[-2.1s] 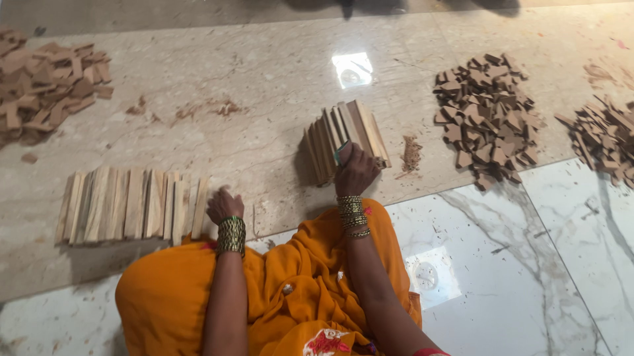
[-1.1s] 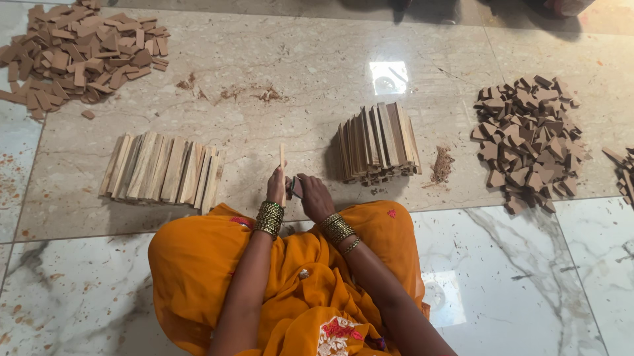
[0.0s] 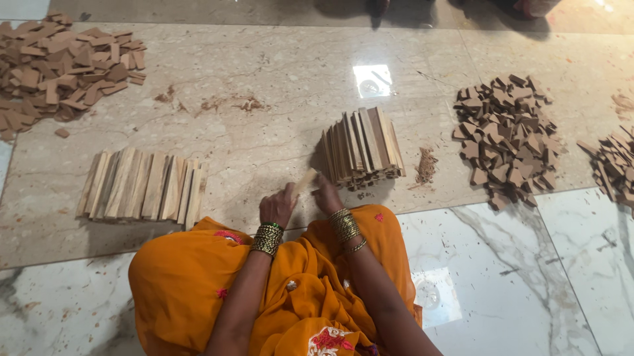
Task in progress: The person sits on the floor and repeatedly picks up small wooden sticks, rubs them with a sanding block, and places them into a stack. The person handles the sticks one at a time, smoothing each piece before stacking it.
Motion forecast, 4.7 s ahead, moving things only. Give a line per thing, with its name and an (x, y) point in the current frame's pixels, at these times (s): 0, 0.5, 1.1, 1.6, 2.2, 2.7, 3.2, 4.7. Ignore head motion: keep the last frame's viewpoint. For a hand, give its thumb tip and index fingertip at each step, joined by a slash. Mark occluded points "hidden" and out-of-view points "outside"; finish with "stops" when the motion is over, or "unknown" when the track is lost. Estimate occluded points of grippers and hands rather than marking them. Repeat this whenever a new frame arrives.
small sanding block with green edge: (317, 181) (311, 190) (296, 188) (316, 180) (329, 179) (308, 196) (309, 190) (392, 159)
pale wooden stick: (299, 187) (293, 198) (262, 177) (304, 189) (307, 196) (293, 202) (288, 179) (382, 134)
left hand: (296, 197)/(290, 186) (291, 198)/(293, 189) (262, 176)/(259, 167) (305, 191)/(307, 182) (311, 201)/(313, 184) (300, 205)/(293, 195) (284, 185)/(281, 170) (195, 192)/(183, 191)
right hand: (315, 188)/(314, 166) (306, 188)/(306, 171) (288, 187)/(297, 179) (321, 174)/(331, 154) (336, 169)/(326, 162) (311, 198)/(308, 184) (308, 186)/(308, 176) (380, 157)/(398, 152)

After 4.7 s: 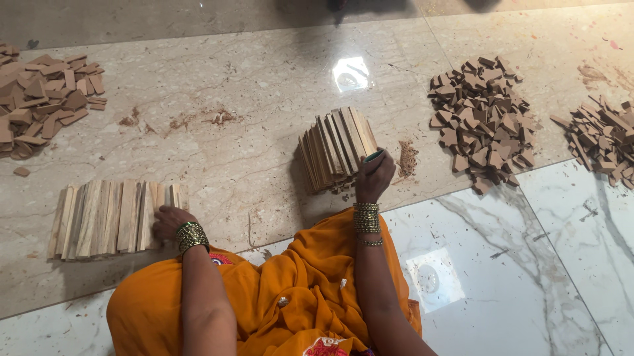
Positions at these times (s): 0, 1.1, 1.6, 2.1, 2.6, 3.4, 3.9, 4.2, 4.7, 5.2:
small sanding block with green edge: (373, 156) (299, 183) (298, 189) (292, 193) (287, 199) (273, 214) (264, 226) (263, 222) (284, 195) (295, 185)
pale wooden stick: (168, 210) (293, 203) (287, 204) (282, 208) (279, 210) (240, 199) (239, 201) (241, 203) (278, 199) (284, 198)
left hand: (178, 213)/(165, 213) (290, 214)/(287, 197) (290, 211)/(288, 195) (289, 212)/(282, 203) (289, 213)/(280, 205) (221, 193)/(230, 186) (228, 193)/(243, 179) (234, 194)/(245, 185) (281, 206)/(274, 199) (287, 209)/(285, 204)
right hand: (361, 155)/(378, 148) (300, 171)/(297, 159) (299, 171)/(290, 173) (294, 177)/(293, 182) (287, 182)/(295, 191) (273, 198)/(271, 208) (259, 213)/(268, 225) (263, 205)/(268, 223) (273, 197)/(283, 190) (284, 194)/(285, 176)

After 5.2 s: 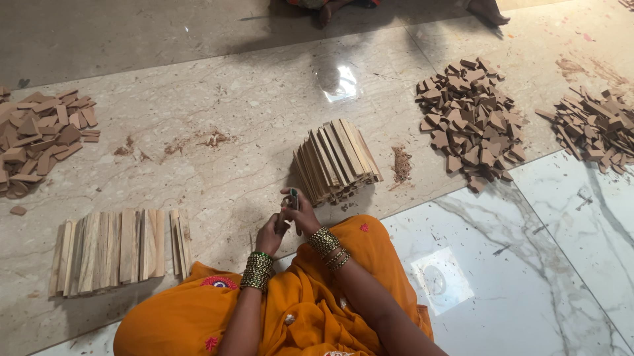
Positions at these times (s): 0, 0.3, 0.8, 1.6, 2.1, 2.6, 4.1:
small sanding block with green edge: (293, 199) (286, 208) (395, 182) (395, 179) (390, 174) (383, 172) (425, 184)
pale wooden stick: (283, 213) (268, 218) (363, 139) (366, 155) (363, 150) (367, 151) (371, 155)
left hand: (287, 224)/(285, 219) (261, 219)/(257, 208) (251, 214)/(214, 208) (260, 210)/(253, 198) (267, 213)/(261, 198) (268, 213)/(262, 198) (192, 221)/(176, 215)
right hand: (283, 209)/(283, 191) (285, 212)/(284, 195) (375, 173)/(388, 168) (380, 177)/(389, 168) (373, 175)/(383, 164) (369, 174)/(382, 162) (411, 175)/(435, 168)

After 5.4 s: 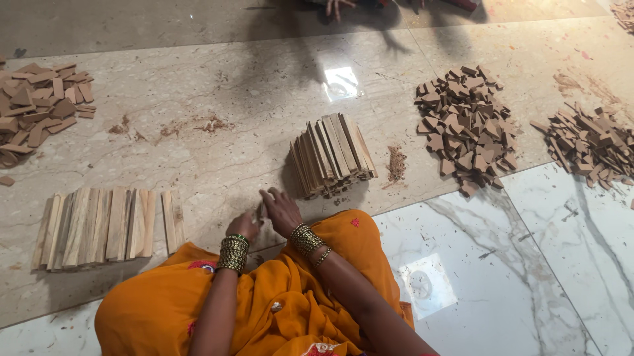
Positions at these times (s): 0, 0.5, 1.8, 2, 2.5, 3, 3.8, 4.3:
small sanding block with green edge: (265, 207) (268, 207) (265, 227) (263, 228) (270, 212) (271, 210) (259, 227) (264, 221)
pale wooden stick: (258, 214) (261, 216) (243, 203) (240, 201) (238, 201) (237, 201) (232, 202) (255, 202)
left hand: (265, 220)/(258, 214) (269, 228)/(262, 221) (241, 194)/(240, 183) (239, 193)/(237, 183) (231, 191)/(227, 182) (215, 185)/(212, 175) (226, 188)/(220, 182) (248, 194)/(249, 186)
right hand: (276, 209)/(261, 189) (276, 213)/(267, 192) (262, 233)/(263, 219) (257, 239)/(259, 229) (262, 218)/(262, 202) (261, 215)/(262, 201) (249, 234)/(249, 216) (258, 211)/(258, 210)

